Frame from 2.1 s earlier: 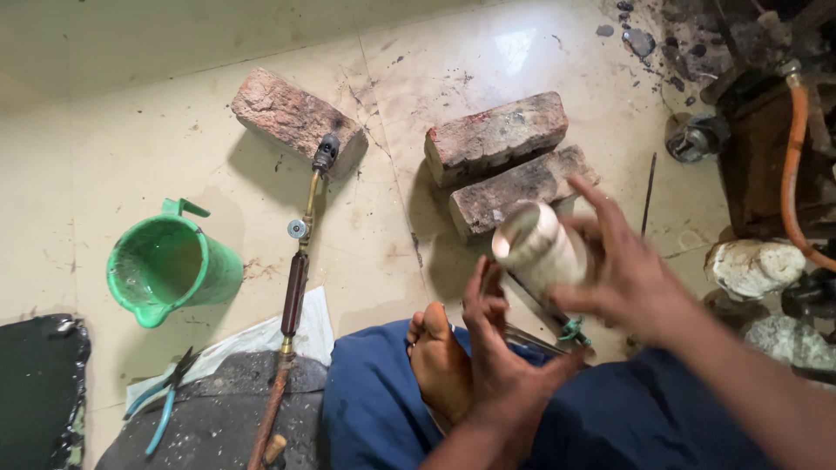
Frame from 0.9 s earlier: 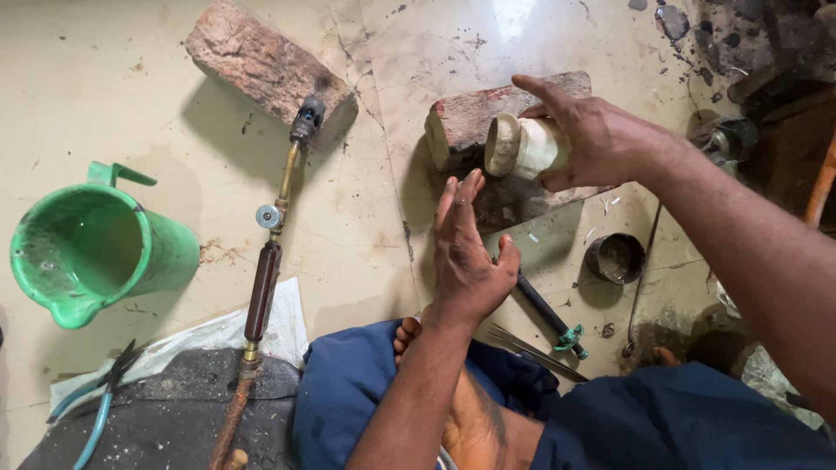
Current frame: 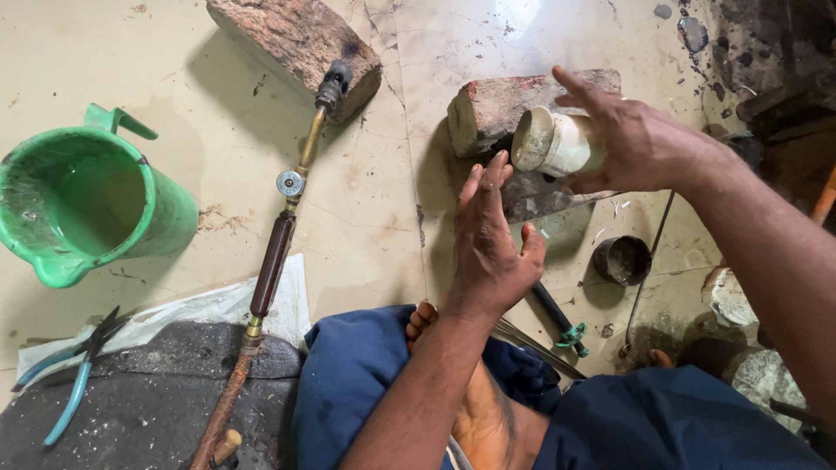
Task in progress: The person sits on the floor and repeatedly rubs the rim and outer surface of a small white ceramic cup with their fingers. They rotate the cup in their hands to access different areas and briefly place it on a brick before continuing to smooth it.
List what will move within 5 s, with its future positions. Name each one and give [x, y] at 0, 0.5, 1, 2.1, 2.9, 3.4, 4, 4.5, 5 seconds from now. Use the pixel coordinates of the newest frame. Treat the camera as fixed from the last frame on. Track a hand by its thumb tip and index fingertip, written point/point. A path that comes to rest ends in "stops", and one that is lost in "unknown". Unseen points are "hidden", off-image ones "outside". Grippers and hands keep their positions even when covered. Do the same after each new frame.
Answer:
left hand: [527, 227]/[499, 152] [512, 220]/[475, 152] [543, 190]/[527, 96] [539, 183]/[541, 103] [541, 177]/[544, 107] [542, 179]/[545, 107] [545, 175]/[546, 107] [539, 184]/[543, 109] [544, 186]/[547, 110]
right hand: [561, 195]/[555, 64] [633, 222]/[694, 77] [583, 219]/[648, 121] [578, 202]/[594, 118] [580, 202]/[591, 123] [576, 201]/[589, 122] [579, 204]/[591, 124] [575, 209]/[592, 121] [565, 204]/[597, 109]

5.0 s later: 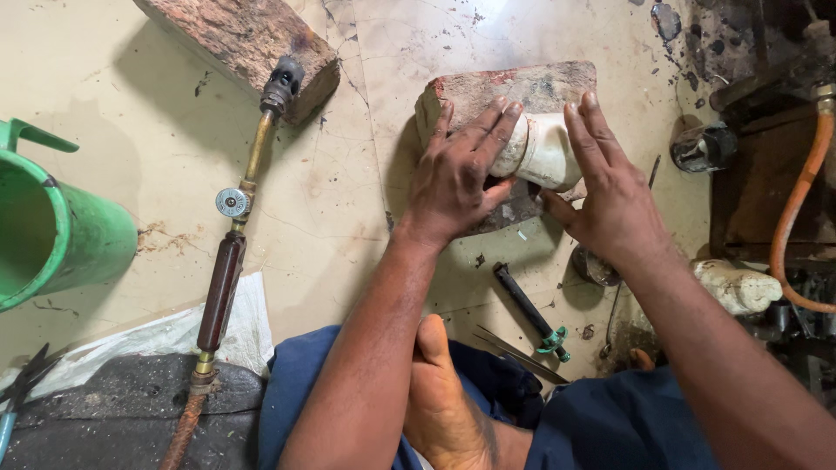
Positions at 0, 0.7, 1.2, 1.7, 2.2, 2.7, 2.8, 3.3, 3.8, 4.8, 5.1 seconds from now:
small white cup: [538, 149] [545, 163] [485, 396] outside outside outside outside outside outside outside outside
left hand: [520, 185]/[520, 106] [459, 201]/[414, 129] [470, 421]/[475, 356] outside/[524, 440] outside outside outside outside outside outside outside
right hand: [542, 203]/[572, 103] [535, 215]/[587, 133] outside/[540, 382] outside/[572, 444] outside outside outside outside outside outside outside

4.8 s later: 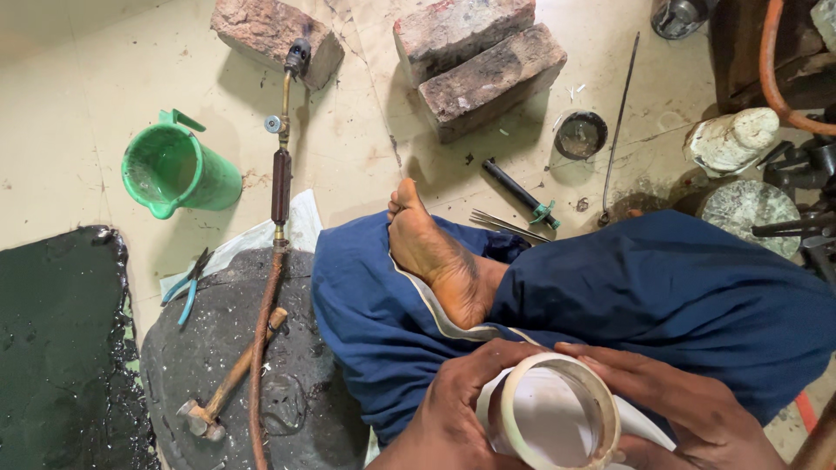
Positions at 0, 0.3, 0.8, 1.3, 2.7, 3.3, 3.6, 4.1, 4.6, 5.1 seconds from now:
small white cup: [554, 415] [550, 409] [541, 406] [528, 345] [554, 369] [561, 371] [563, 362] [532, 338] [511, 330] [508, 332]
left hand: outside/[550, 360] outside/[555, 368] [537, 451]/[534, 339] [516, 392]/[490, 297] [512, 424]/[513, 317] [513, 451]/[511, 307] [499, 382]/[474, 303] [502, 352]/[495, 334] [488, 342]/[478, 327] [488, 341]/[485, 319]
right hand: [607, 441]/[584, 362] [605, 441]/[583, 361] [591, 433]/[581, 344] [560, 406]/[569, 313] [594, 387]/[573, 313] [608, 398]/[586, 308] [601, 393]/[586, 299] [554, 383]/[554, 306] [510, 350]/[508, 292] [498, 355]/[495, 301]

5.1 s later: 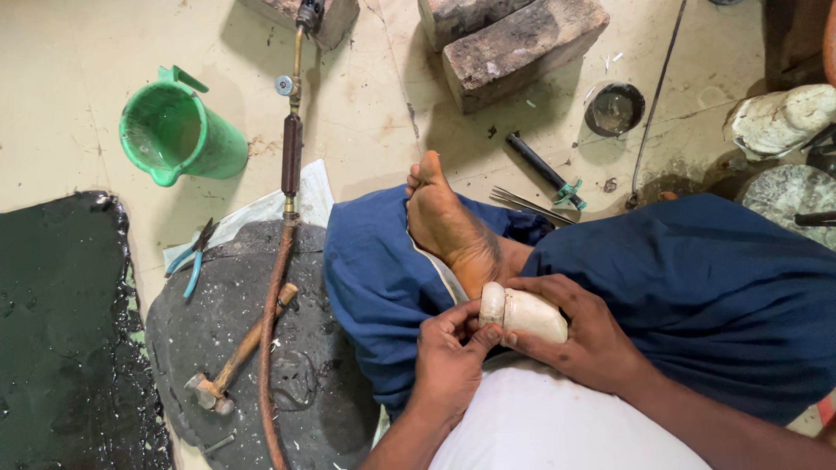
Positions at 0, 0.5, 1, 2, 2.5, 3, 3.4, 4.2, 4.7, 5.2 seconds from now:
small white cup: [524, 316] [521, 318] [526, 319] [533, 318] [536, 319] [536, 319] [548, 318] [584, 307] [573, 326] [569, 322]
left hand: [503, 324]/[499, 302] [502, 327]/[500, 301] [505, 331]/[505, 308] [510, 331]/[509, 309] [505, 318]/[514, 310] [489, 315]/[499, 300] [501, 318]/[509, 298] [554, 339]/[524, 215] [541, 340]/[506, 206] [546, 351]/[503, 244]
right hand: [513, 340]/[512, 284] [508, 341]/[511, 289] [511, 344]/[516, 293] [520, 344]/[518, 289] [527, 344]/[528, 283] [545, 329]/[536, 272] [564, 316]/[545, 277] [638, 309]/[601, 263] [601, 376]/[611, 270] [605, 349]/[598, 264]

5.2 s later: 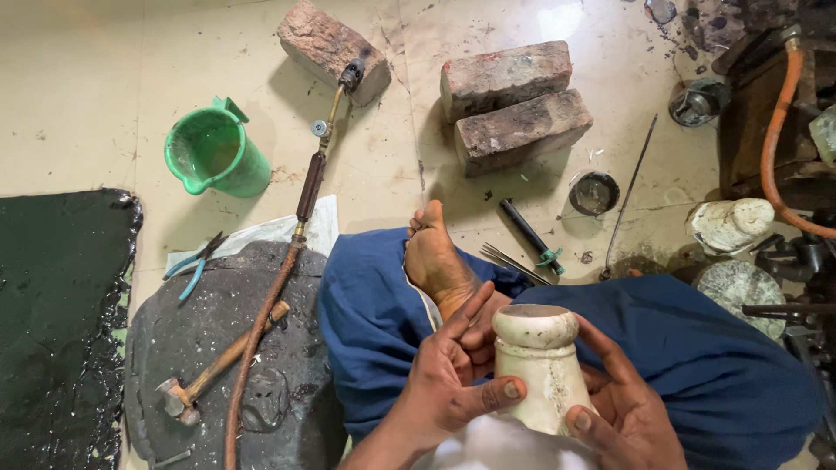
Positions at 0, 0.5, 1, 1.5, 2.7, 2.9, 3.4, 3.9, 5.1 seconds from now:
small white cup: [539, 369] [550, 381] [544, 399] [506, 400] [511, 443] [513, 441] [546, 453] [560, 463] outside
left hand: [515, 386]/[487, 290] [535, 424]/[498, 286] [532, 463]/[499, 300] [486, 424]/[492, 290] outside/[534, 368] outside/[521, 351] outside/[525, 364] outside/[565, 397] outside/[571, 414]
right hand: [570, 399]/[571, 323] [575, 432]/[588, 312] [547, 459]/[600, 326] [538, 463]/[585, 351] outside/[564, 431] outside/[568, 427] outside/[599, 444] outside/[639, 411] outside/[598, 430]

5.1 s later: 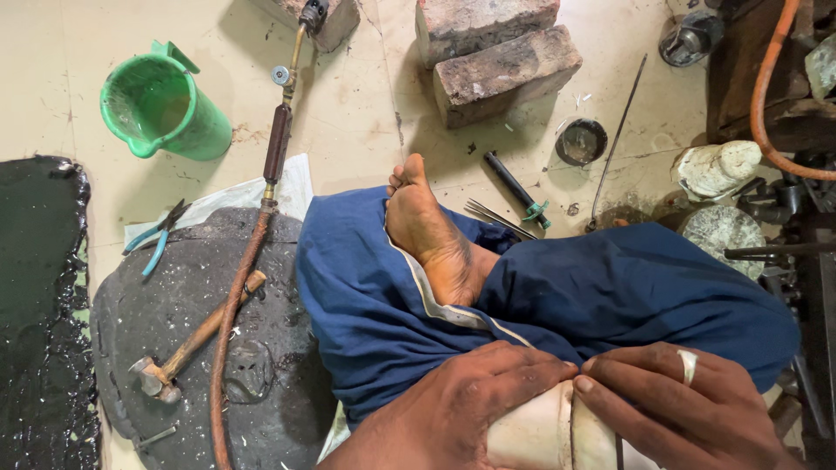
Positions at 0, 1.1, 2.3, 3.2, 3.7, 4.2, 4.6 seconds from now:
small white cup: [555, 431] [492, 381] [482, 343] [493, 298] [508, 340] [513, 344] [514, 348]
left hand: [540, 460]/[565, 370] [430, 411]/[508, 349] [473, 356]/[483, 302] [500, 305]/[474, 244] [527, 365]/[513, 292] [540, 385]/[516, 299] [535, 386]/[517, 300]
right hand: [613, 426]/[589, 381] [578, 382]/[558, 366] [531, 365]/[539, 294] [532, 326]/[552, 245] [550, 339]/[532, 303] [547, 355]/[537, 320] [552, 364]/[540, 331]

